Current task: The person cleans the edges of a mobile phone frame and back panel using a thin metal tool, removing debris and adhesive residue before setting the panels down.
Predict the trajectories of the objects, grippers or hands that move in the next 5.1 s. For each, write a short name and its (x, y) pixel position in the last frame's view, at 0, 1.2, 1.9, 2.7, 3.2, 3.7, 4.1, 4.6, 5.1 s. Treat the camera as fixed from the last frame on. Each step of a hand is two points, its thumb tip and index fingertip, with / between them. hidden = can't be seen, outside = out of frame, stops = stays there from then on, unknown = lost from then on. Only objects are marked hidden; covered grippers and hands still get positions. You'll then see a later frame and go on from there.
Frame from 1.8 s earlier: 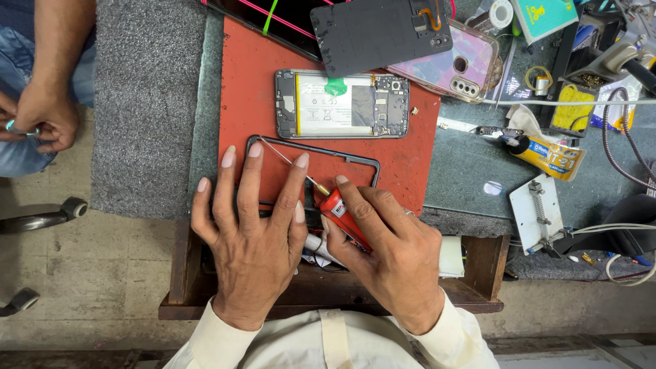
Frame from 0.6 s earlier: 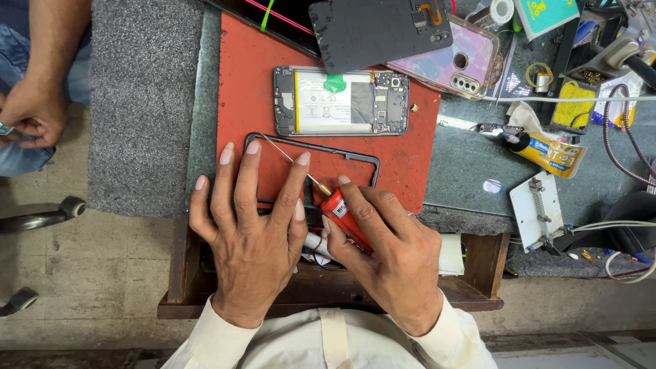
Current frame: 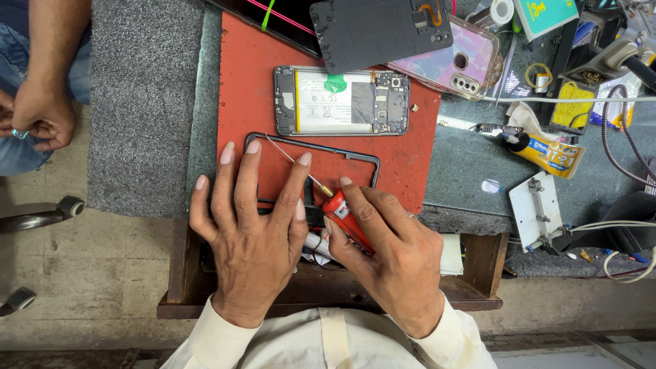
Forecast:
red rotary tool with thin metal tip: (344, 216) (342, 215) (345, 218) (348, 219) (347, 219) (351, 222) stops
right hand: (330, 226)/(345, 178) (325, 225)/(340, 178) (330, 226)/(346, 180) (331, 229)/(349, 183) (333, 227)/(350, 183) (339, 228)/(354, 186) stops

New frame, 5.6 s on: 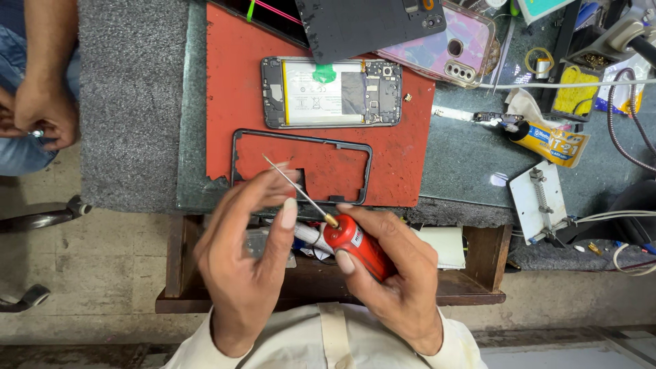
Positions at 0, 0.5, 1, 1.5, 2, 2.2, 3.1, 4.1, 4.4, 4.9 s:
red rotary tool with thin metal tip: (352, 242) (340, 301) (348, 333) (348, 331) (355, 336) (357, 338) (359, 339) (360, 342) (355, 333) (364, 272)
left hand: (288, 209)/(276, 179) (329, 239)/(344, 252) (346, 292)/(371, 314) (338, 296)/(356, 297) (353, 295)/(373, 322) (356, 294)/(377, 323) (360, 297)/(383, 321) (358, 292)/(379, 327) (350, 287)/(377, 316) (362, 279)/(363, 245)
right hand: (341, 250)/(349, 206) (359, 286)/(363, 260) (383, 275)/(347, 271) (383, 272)/(364, 293) (392, 263)/(372, 280) (400, 253)/(377, 268) (408, 256)/(385, 272) (502, 227)/(480, 253) (554, 208)/(604, 197) (370, 309)/(377, 217)

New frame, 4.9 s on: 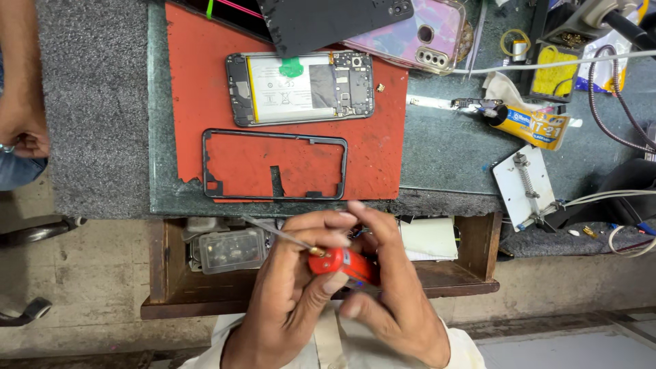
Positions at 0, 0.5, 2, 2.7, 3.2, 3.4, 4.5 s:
red rotary tool with thin metal tip: (341, 264) (355, 215) (333, 209) (343, 214) (342, 215) (339, 214) (348, 213)
left hand: (338, 270)/(341, 237) (290, 201)/(266, 155) unknown
right hand: (347, 301)/(356, 208) (342, 225)/(350, 174) (321, 219)/(327, 171) (330, 225)/(340, 175) (330, 225)/(338, 176) (329, 225)/(336, 175) (335, 223)/(343, 173)

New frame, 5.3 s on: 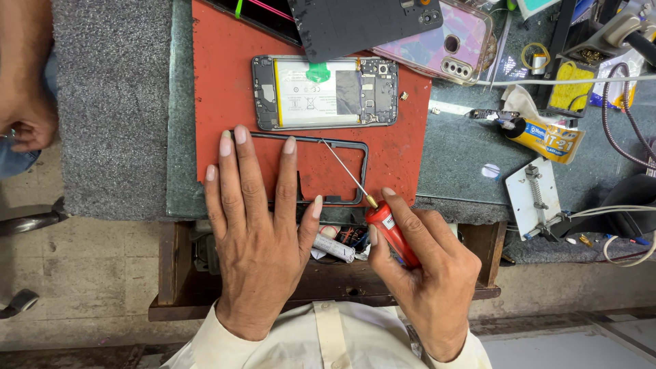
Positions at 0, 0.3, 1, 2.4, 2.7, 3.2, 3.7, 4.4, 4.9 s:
red rotary tool with thin metal tip: (390, 228) (390, 226) (389, 225) (383, 226) (372, 225) (367, 223) stops
left hand: (319, 200)/(287, 143) (320, 200)/(289, 142) (319, 200)/(289, 143) (318, 200)/(314, 149) unknown
right hand: (376, 233)/(391, 189) (374, 232)/(392, 187) (375, 232)/(391, 187) (367, 233)/(383, 187) (358, 232)/(371, 185) (354, 233)/(366, 185) stops

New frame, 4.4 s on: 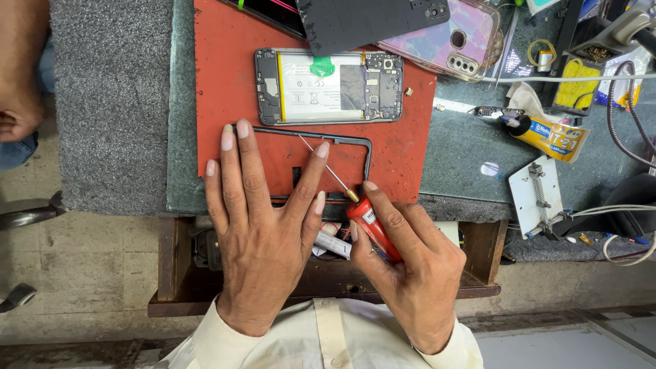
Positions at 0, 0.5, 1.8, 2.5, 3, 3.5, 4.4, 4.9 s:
red rotary tool with thin metal tip: (370, 222) (369, 223) (376, 230) (376, 232) (379, 234) (365, 279) (388, 252) (398, 250)
right hand: (357, 230)/(371, 183) (355, 230)/(371, 184) (360, 233)/(382, 189) (360, 235)/(382, 192) (365, 239)/(381, 195) (354, 290)/(359, 237) (378, 259)/(388, 220) (388, 255)/(399, 217)

